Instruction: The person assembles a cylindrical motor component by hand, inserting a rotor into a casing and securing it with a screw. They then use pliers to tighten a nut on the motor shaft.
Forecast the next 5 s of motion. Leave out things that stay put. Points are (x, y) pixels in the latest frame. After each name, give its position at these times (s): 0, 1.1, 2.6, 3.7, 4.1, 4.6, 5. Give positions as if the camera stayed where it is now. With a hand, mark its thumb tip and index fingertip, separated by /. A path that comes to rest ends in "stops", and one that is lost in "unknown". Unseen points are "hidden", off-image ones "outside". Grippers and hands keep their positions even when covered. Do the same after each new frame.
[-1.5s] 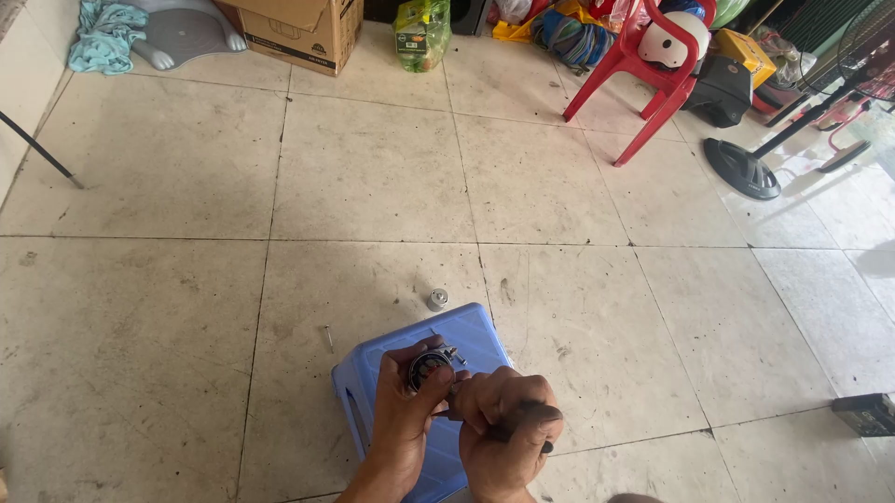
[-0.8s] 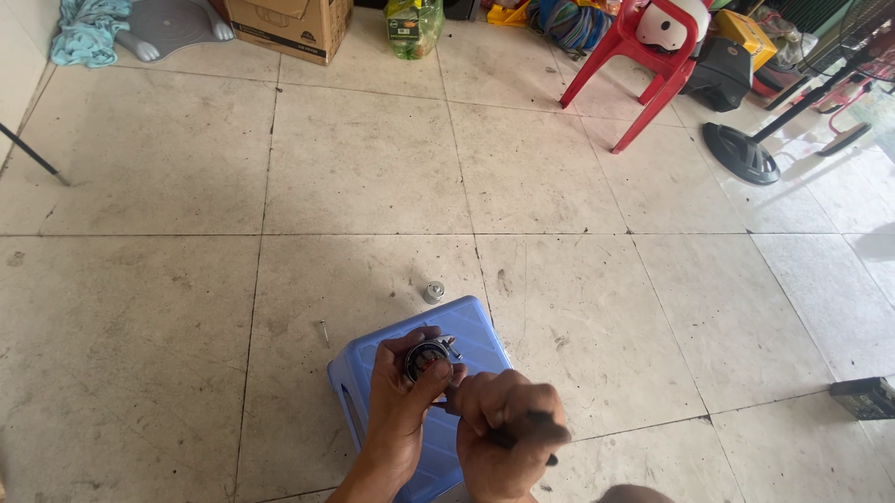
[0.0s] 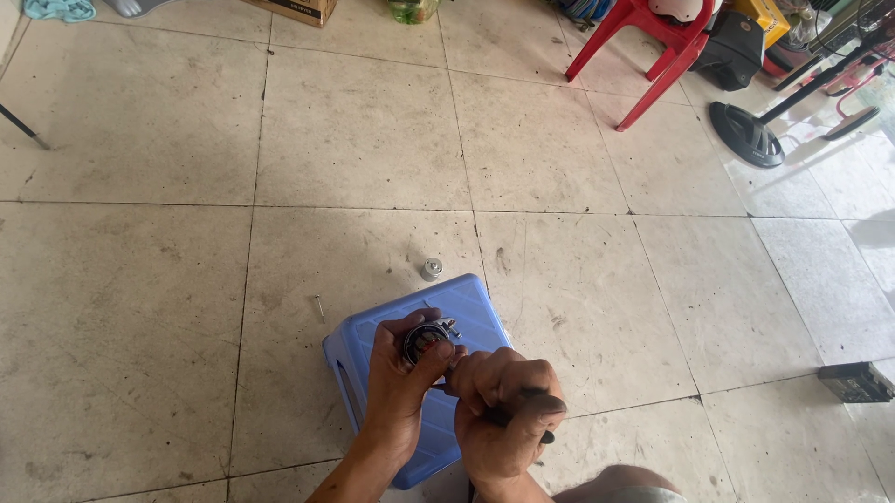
black-handled needle-nose pliers: (506, 412) (493, 412) (504, 420) (512, 396) (507, 430) (518, 415) (529, 403)
left hand: (449, 350)/(430, 314) (445, 348)/(428, 315) (457, 352)/(433, 315) (443, 349)/(437, 321) (440, 349)/(434, 322) (449, 354)/(440, 325) (446, 356)/(442, 328)
right hand: (561, 412)/(505, 403) (525, 418)/(478, 406) (545, 428)/(499, 417) (556, 394)/(506, 391) (534, 459)/(492, 434) (542, 444)/(502, 424) (557, 427)/(513, 414)

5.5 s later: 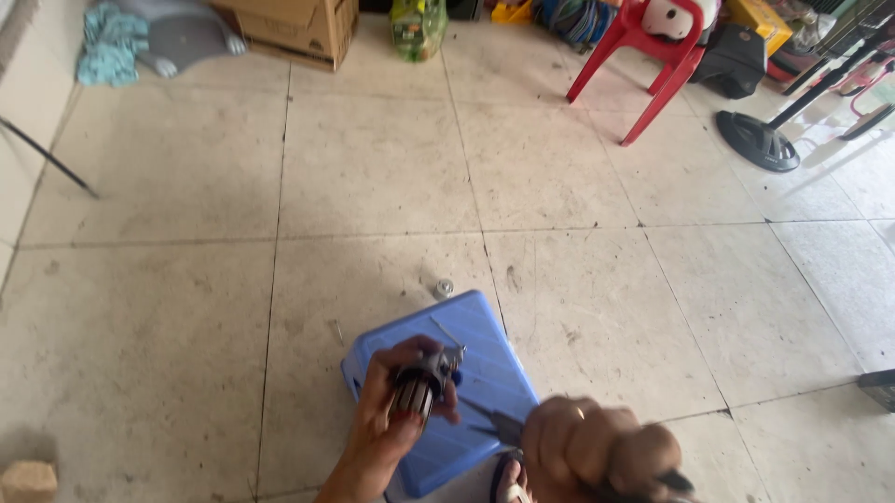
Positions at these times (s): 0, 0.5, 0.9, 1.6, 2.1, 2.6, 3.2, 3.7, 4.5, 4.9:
motor rotor with copper windings and metal end housing: (422, 383) (445, 417) (457, 416) (454, 424) (434, 380) (423, 369) (427, 370) (430, 372) (456, 358) (451, 357)
black-handled needle-nose pliers: (520, 433) (500, 450) (494, 441) (487, 446) (501, 434) (493, 429) (477, 421) (477, 425) (527, 382) (529, 364)
left hand: (428, 420)/(425, 357) (439, 393)/(454, 368) (479, 431)/(451, 386) (483, 449)/(452, 387) (458, 405)/(440, 356) (442, 382)/(423, 342) (451, 391)/(425, 348) (449, 391)/(431, 346) (454, 412)/(456, 331) (457, 390)/(441, 332)
right hand: (594, 453)/(610, 482) (566, 486)/outside (550, 472)/(544, 493) (518, 487)/(527, 502) (531, 445)/(577, 489) (572, 431)/(545, 439) (547, 427)/(519, 436) (542, 431)/(516, 444) (557, 359)/(550, 362) (575, 346)/(521, 327)

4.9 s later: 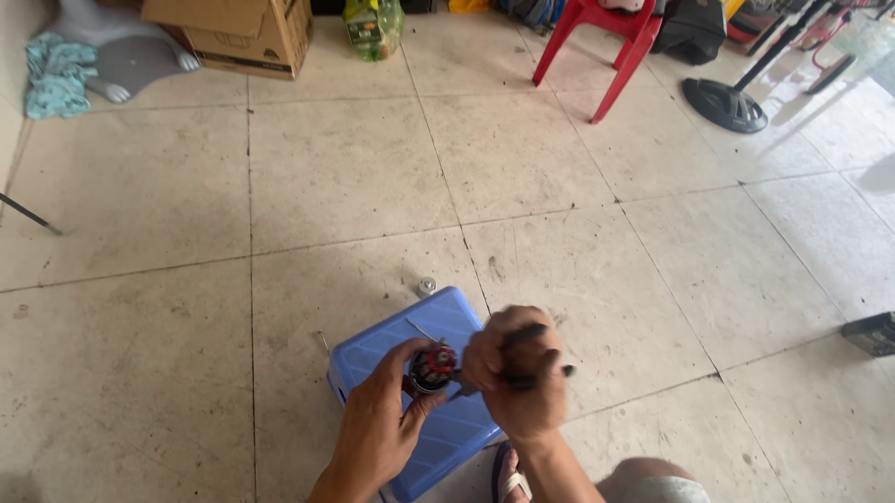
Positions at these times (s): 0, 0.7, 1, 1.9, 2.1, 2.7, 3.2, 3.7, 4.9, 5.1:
motor rotor with copper windings and metal end housing: (434, 366) (405, 358) (400, 350) (390, 334) (390, 333) (391, 333) (394, 334) (404, 336) stops
black-handled needle-nose pliers: (506, 372) (461, 323) (448, 318) (431, 319) (431, 318) (435, 318) (439, 315) (454, 309) (455, 312) (460, 313)
left hand: (442, 399)/(422, 342) (439, 388)/(419, 328) (420, 342)/(413, 310) (411, 316)/(404, 328) (409, 314)/(405, 326) (411, 313)/(405, 325) (414, 319)/(406, 325) (437, 326)/(414, 331) (429, 322)/(415, 329) (428, 321)/(415, 327)
right hand: (550, 351)/(496, 334) (506, 286)/(440, 266) (494, 287)/(427, 280) (486, 290)/(438, 289) (486, 290)/(438, 288) (493, 286)/(444, 286) (482, 274)/(447, 287) (490, 262)/(460, 276) (495, 268)/(463, 283) (502, 269)/(468, 282)

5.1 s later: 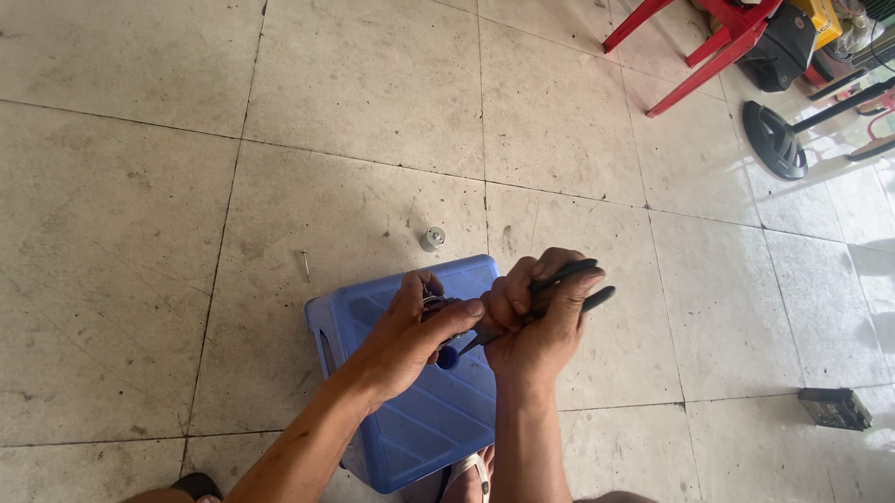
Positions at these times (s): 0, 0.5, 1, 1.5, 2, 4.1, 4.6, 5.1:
motor rotor with copper windings and metal end housing: (435, 307) (438, 307) (436, 307) (440, 305) (447, 322) (369, 308) (362, 309) (356, 310)
black-handled needle-nose pliers: (529, 312) (535, 313) (527, 315) (537, 312) (601, 333) (442, 407) hidden hidden
silver cylindrical motor casing: (432, 239) (432, 239) (432, 239) (432, 239) (432, 239) (432, 239) (432, 239) (460, 252)
blue plastic stool: (415, 370) (415, 370) (415, 370) (415, 370) (415, 370) (415, 370) (409, 331) (417, 348)
left hand: (480, 307)/(447, 300) (480, 306)/(446, 300) (485, 310)/(447, 299) (491, 312)/(451, 292) (470, 309)/(451, 290) (399, 355)/(405, 304) unknown
right hand: (603, 276)/(549, 276) (611, 284)/(554, 282) (594, 279)/(535, 283) (617, 280)/(558, 279) (609, 291)/(601, 243) (582, 350)/(580, 342) (484, 421)/(461, 417) (445, 257)/(432, 230)

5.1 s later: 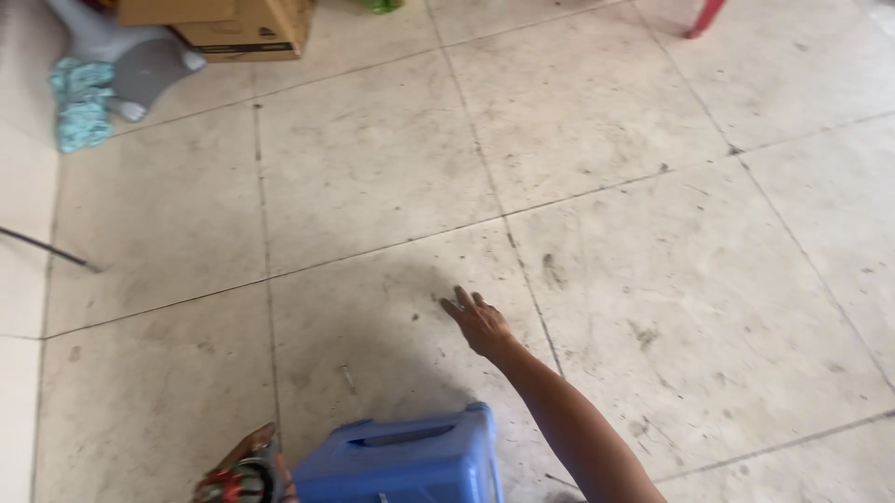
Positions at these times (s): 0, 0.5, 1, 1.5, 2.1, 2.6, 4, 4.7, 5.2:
motor rotor with copper windings and metal end housing: outside (278, 496) outside outside outside outside outside outside outside
silver cylindrical motor casing: (457, 329) (471, 370) outside outside outside outside outside outside outside
right hand: (470, 323)/(445, 300) (499, 356)/(469, 327) outside outside outside/(298, 500) outside/(303, 495) outside outside outside

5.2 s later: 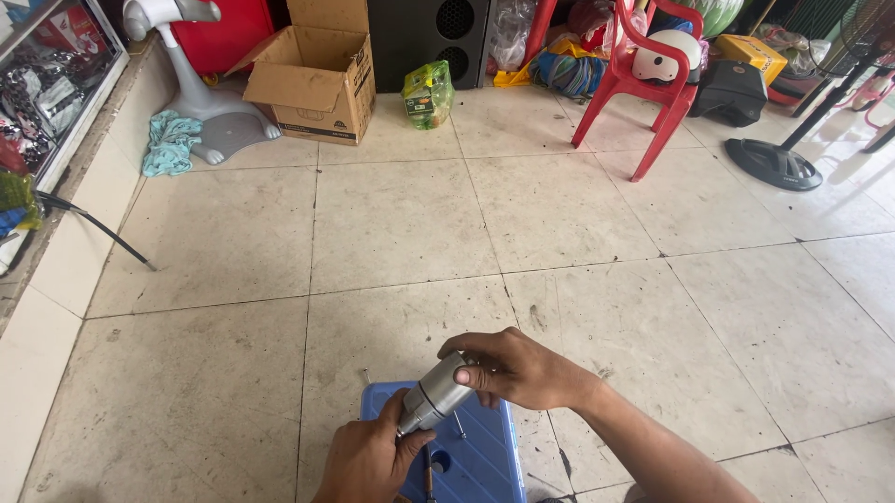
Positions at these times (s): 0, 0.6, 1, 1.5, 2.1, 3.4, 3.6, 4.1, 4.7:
motor rotor with copper windings and metal end housing: (418, 411) (426, 415) (415, 410) (421, 409) (449, 423) (453, 423) (443, 435) (441, 443) (439, 453)
silver cylindrical motor casing: (449, 381) (461, 390) (448, 382) (456, 386) (475, 385) (467, 383) (454, 398) (494, 406) (481, 405)
left hand: (427, 426)/(409, 393) (403, 427)/(401, 382) (412, 432)/(396, 379) (400, 422)/(397, 377) (451, 448)/(425, 404) (457, 442)/(427, 423) (452, 470)/(432, 411) unknown
right hand: (455, 374)/(441, 364) (458, 357)/(472, 399) (460, 385)/(445, 372) (454, 364)/(462, 393) (498, 397)/(470, 361) (487, 383)/(464, 365) (475, 406)/(457, 372) (497, 426)/(483, 386) (506, 421)/(476, 381)

